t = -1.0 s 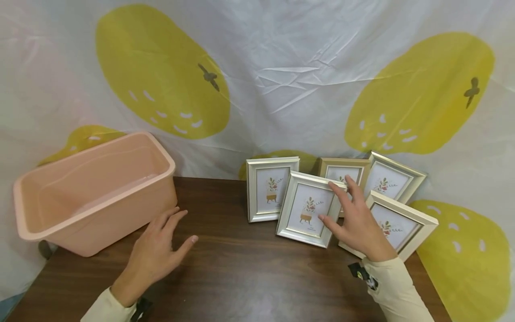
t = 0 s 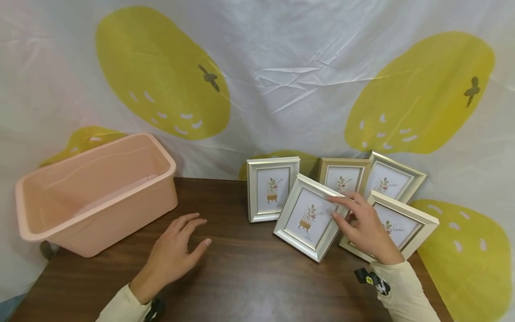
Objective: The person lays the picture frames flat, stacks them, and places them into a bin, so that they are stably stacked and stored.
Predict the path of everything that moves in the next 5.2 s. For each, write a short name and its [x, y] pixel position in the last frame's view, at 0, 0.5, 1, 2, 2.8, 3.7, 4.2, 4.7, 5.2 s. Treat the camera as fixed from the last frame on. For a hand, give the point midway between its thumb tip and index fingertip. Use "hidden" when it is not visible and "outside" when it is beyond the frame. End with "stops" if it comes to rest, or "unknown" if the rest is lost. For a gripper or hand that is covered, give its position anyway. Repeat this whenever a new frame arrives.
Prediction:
white and silver picture frame: [311, 218] [309, 223] [307, 232] [282, 252] [278, 255] [275, 252] [275, 250] [277, 240] [274, 244]
left hand: [214, 227] [228, 227] [241, 233] [253, 248] [250, 250] [244, 246] stops
right hand: [329, 204] [329, 210] [332, 216] [315, 225] [311, 226] [309, 224] [309, 223] [312, 222] [306, 228]

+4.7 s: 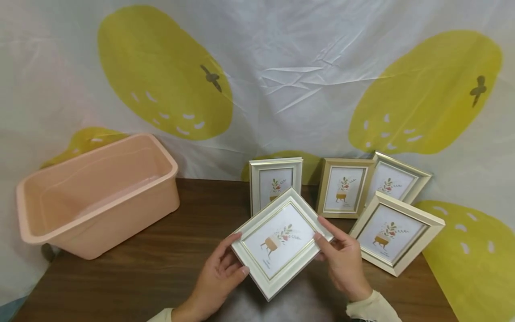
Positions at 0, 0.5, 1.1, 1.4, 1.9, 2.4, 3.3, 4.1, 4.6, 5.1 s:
white and silver picture frame: [280, 241] [277, 246] [265, 255] [263, 263] stops
left hand: [249, 246] [246, 245] [232, 239] [231, 242] [232, 245] [232, 244] [234, 245] stops
right hand: [315, 223] [309, 230] [302, 241] [299, 248] [296, 251] [294, 250] [295, 248] [301, 205] [302, 177] [299, 159]

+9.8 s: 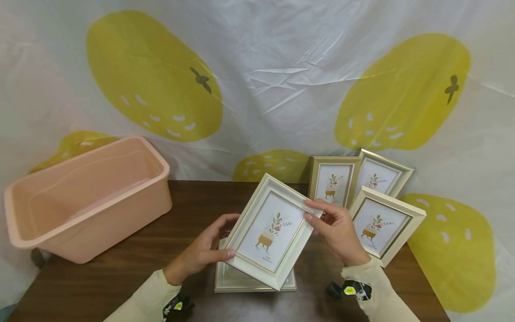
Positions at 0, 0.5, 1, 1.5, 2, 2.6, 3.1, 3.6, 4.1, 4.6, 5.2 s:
white and silver picture frame: [272, 231] [271, 228] [269, 227] [271, 223] [267, 225] [258, 236] [257, 246] [255, 250] [255, 254] stops
left hand: [244, 229] [241, 227] [237, 231] [237, 233] [235, 232] [224, 229] [225, 229] [224, 230] [226, 232] [227, 234] [230, 236]
right hand: [305, 207] [303, 207] [302, 207] [303, 206] [299, 212] [294, 223] [292, 231] [288, 239] [288, 244] stops

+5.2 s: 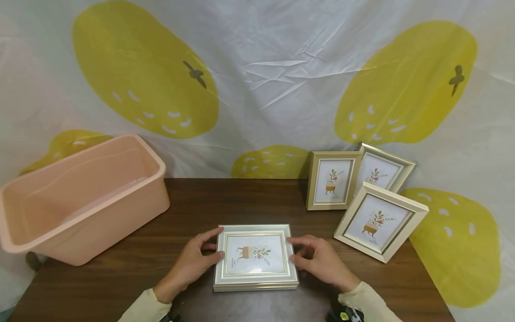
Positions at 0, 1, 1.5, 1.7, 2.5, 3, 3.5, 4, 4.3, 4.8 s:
cream wooden picture frame: [377, 222] [377, 222] [377, 222] [377, 222] [377, 222] [377, 223] [367, 223] [364, 222] [358, 222] [341, 223]
right hand: [289, 245] [314, 224] [344, 210] [357, 205] [393, 199] [388, 206] [379, 208] [381, 206] [379, 204] [363, 204]

